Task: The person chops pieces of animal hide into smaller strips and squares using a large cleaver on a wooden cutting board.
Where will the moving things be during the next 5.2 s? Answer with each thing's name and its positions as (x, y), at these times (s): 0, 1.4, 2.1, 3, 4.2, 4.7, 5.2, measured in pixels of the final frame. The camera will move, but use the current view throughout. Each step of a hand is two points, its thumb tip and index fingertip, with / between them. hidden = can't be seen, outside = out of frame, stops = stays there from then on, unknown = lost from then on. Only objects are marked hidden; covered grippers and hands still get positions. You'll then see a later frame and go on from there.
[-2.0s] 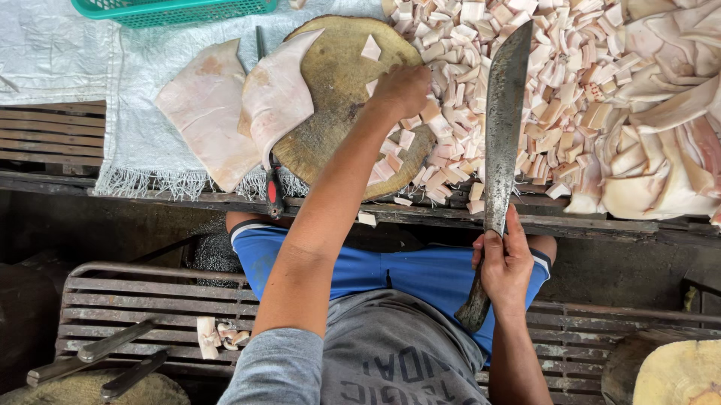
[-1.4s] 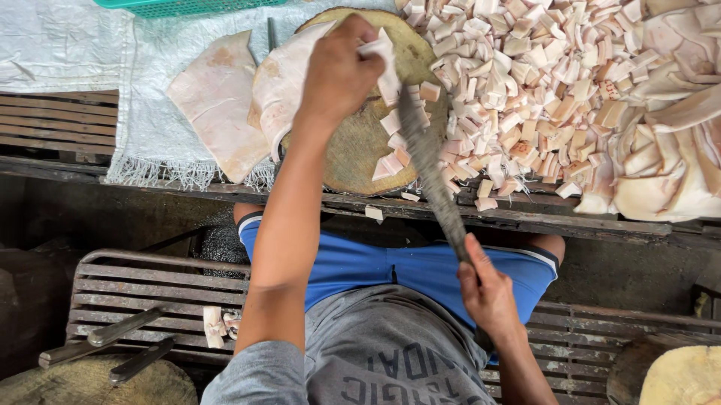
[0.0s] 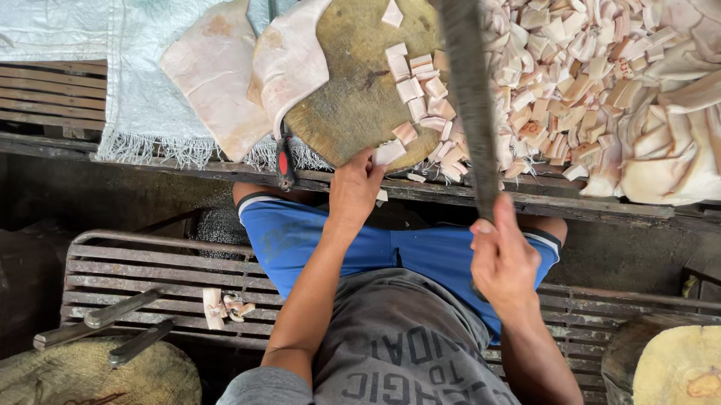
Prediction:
large steel cleaver: (477, 129) (462, 99) (479, 114) (470, 100) (407, 132) (413, 141) (413, 121)
curled sheet of pale hide: (290, 62) (291, 53) (338, 59) (382, 125) (375, 133) (375, 136) (370, 128)
left hand: (382, 168)/(374, 161) (335, 97)/(317, 59) (326, 103)/(317, 62) (349, 138)/(344, 130) (354, 148)/(338, 136) (356, 144)/(341, 127) (356, 139)/(341, 121)
right hand: (483, 231)/(504, 200) (475, 169)/(486, 134) (495, 165)/(499, 132) (485, 197)/(504, 154) (436, 204)/(439, 164) (445, 200)/(443, 180) (438, 203)/(445, 170)

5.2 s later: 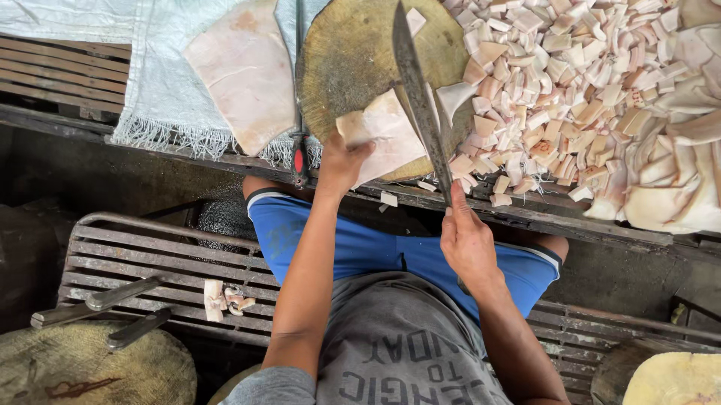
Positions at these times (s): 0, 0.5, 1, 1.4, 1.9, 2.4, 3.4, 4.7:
large steel cleaver: (430, 133) (501, 117) (413, 141) (423, 131) (408, 129) (400, 155) (521, 162) (503, 162)
curled sheet of pale hide: (385, 135) (381, 135) (374, 134) (373, 141) (367, 144) (373, 149) hidden hidden
wide pink and tan hide strip: hidden hidden hidden hidden hidden hidden (409, 144) (356, 52)
rectangular pale hide strip: hidden hidden hidden (393, 127) (393, 127) (393, 127) (431, 135) (373, 64)
tapered tan hide strip: (437, 118) (437, 118) (437, 118) (437, 118) (437, 118) (437, 118) (439, 79) (321, 58)
left hand: (371, 145)/(358, 126) (367, 158)/(342, 138) (365, 149)/(354, 129) (368, 161)/(342, 145) (352, 159)/(335, 140) (365, 155)/(344, 127) (374, 141)/(453, 111) (457, 86)/(445, 62)
right hand: (449, 216)/(459, 184) (496, 217)/(525, 188) (447, 219)/(449, 181) (446, 216)/(454, 183) (449, 221)/(455, 186) (437, 217)/(436, 183) (505, 224)/(530, 194) (491, 223)/(513, 192)

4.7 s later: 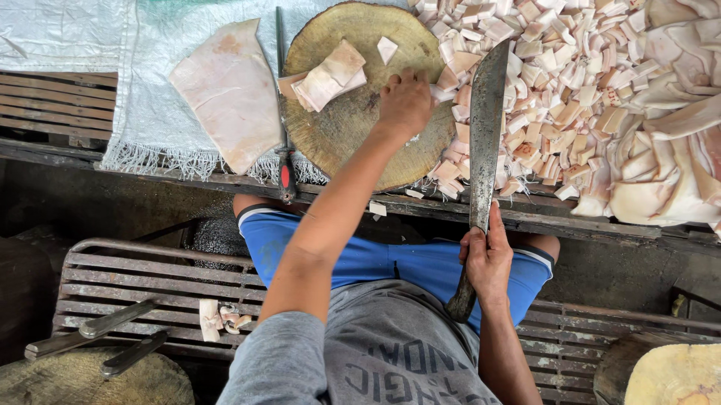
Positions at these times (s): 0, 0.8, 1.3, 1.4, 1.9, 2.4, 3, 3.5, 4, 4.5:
large steel cleaver: (483, 171) (480, 175) (475, 172) (464, 171) (419, 171) (429, 163) (422, 191) (489, 153) (446, 163) (425, 159)
triangular hide piece: (439, 96) (441, 97) (423, 141) (408, 153) (402, 156) (400, 160) hidden hidden hidden hidden
wide pink and tan hide strip: (331, 74) (331, 74) (331, 74) (331, 74) (331, 74) (331, 74) (329, 74) (358, 104) (392, 157) (390, 157)
left hand: (435, 99)/(421, 76) (431, 104)/(422, 74) (414, 144)/(418, 132) (402, 156)/(402, 140) (389, 162)/(381, 152) (385, 164)/(375, 155) (323, 105)/(302, 69) (354, 102)/(351, 93) (375, 159)/(375, 150) (373, 158)/(373, 146)
right hand: (476, 232)/(495, 200) (477, 236)/(493, 203) (475, 240)/(491, 207) (470, 241)/(486, 207) (445, 241)/(455, 207) (448, 247)/(456, 213) (460, 258)/(462, 225) (493, 221)/(505, 189) (463, 235)/(473, 202) (454, 237)/(459, 205)

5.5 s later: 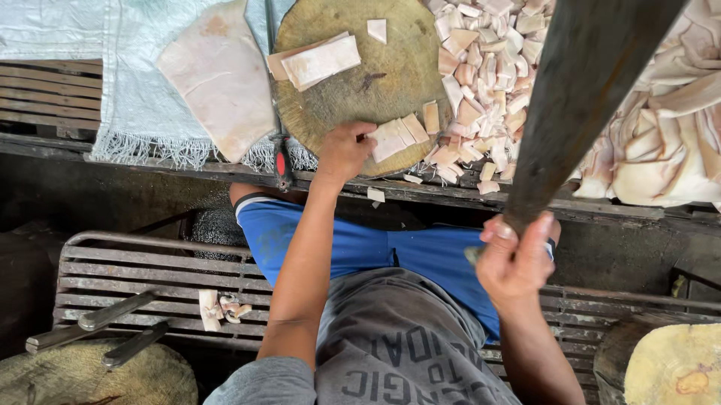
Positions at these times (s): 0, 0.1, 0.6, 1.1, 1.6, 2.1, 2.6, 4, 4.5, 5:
large steel cleaver: (563, 124) (441, 140) (514, 117) (512, 124) (445, 148) (489, 63) (519, 101) (429, 150) (425, 152) (429, 133)
rectangular pale hide strip: (321, 61) (321, 61) (321, 61) (321, 61) (321, 61) (330, 55) (348, 69) (394, 147) (395, 147) (391, 140)
rectangular pale hide strip: hidden hidden hidden hidden hidden hidden (348, 57) (332, 64) stops
left hand: (373, 141)/(371, 128) (373, 143)/(370, 130) (372, 141)/(366, 134) (370, 143)/(362, 137) (340, 111)/(338, 96) (317, 75)/(303, 42) (332, 88)/(323, 73) (375, 170)/(373, 132) (382, 173)/(376, 148) (374, 163)/(374, 147)
right hand: (504, 230)/(547, 212) (458, 222)/(468, 199) (479, 224)/(515, 205) (489, 233)/(521, 214) (473, 232)/(483, 199) (513, 133)/(517, 100) (517, 178)/(535, 142) (457, 226)/(460, 191) (451, 227)/(455, 190) (458, 221)/(464, 192)

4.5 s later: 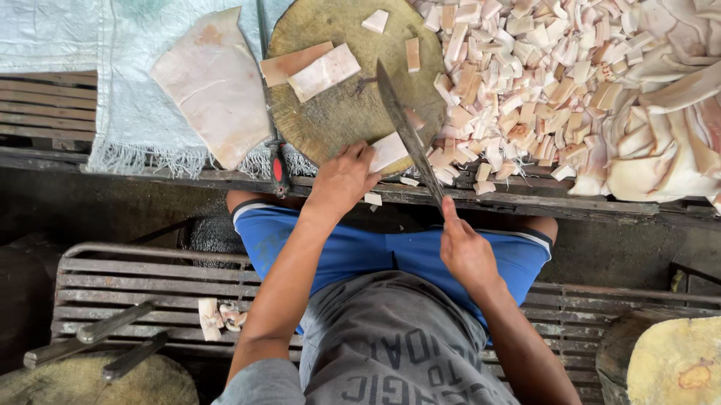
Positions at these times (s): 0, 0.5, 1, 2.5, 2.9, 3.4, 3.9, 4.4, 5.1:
large steel cleaver: (418, 155) (421, 137) (468, 123) (499, 83) (481, 124) (483, 119) (556, 119) (514, 122) (433, 130)
rectangular pale hide strip: (324, 72) (324, 72) (324, 72) (327, 72) (382, 121) (381, 147) (376, 142) (373, 139) (369, 142)
left hand: (376, 177)/(370, 153) (368, 168)/(368, 152) (365, 162)/(363, 149) (317, 101)/(305, 76) (364, 134)/(364, 123) (366, 155)/(363, 140) (363, 155)/(358, 133) (354, 149)/(352, 143) (352, 148)/(346, 141)
right hand: (446, 230)/(448, 193) (452, 223)/(457, 194) (469, 219)/(492, 198) (517, 158)/(525, 124) (484, 199)/(501, 165) (475, 213)/(497, 195) (495, 222)/(521, 203) (496, 226)/(527, 202) (447, 227)/(453, 195)

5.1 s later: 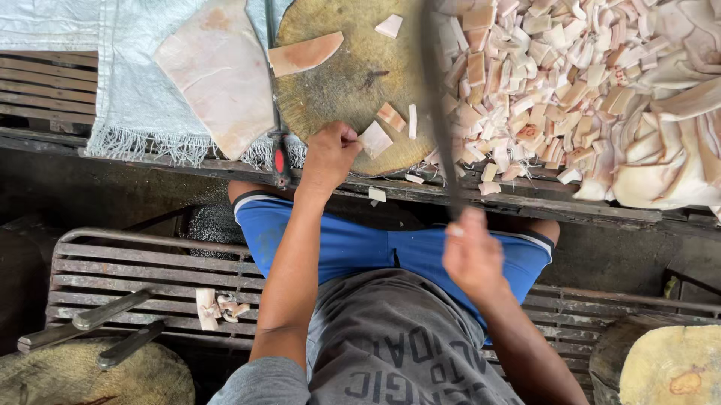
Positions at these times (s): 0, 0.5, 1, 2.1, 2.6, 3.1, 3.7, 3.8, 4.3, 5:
large steel cleaver: (440, 129) (446, 151) (442, 150) (406, 177) (500, 55) (484, 104) (522, 116) (455, 120) (508, 127) (535, 116)
rectangular pale hide strip: (374, 139) (376, 140) (393, 142) hidden hidden hidden hidden hidden hidden hidden
tapered tan hide strip: (305, 54) (305, 54) (305, 54) (305, 54) (311, 52) (383, 91) (395, 140) (397, 139) (388, 144) (388, 138)
left hand: (358, 145)/(351, 137) (374, 143)/(370, 109) (396, 152)/(385, 141) (319, 127)/(309, 121) (304, 70)/(278, 40) (365, 112)/(370, 96) (373, 167)/(372, 144) (371, 166)/(370, 148) (372, 170)/(368, 151) (376, 163)/(373, 150)
right hand: (450, 228)/(458, 196) (468, 231)/(480, 197) (463, 222)/(472, 190) (455, 246)/(455, 213) (523, 121)/(527, 86) (488, 173)/(502, 132) (505, 207)/(537, 183) (473, 215)/(487, 189) (508, 227)/(527, 193) (506, 220)/(539, 201)

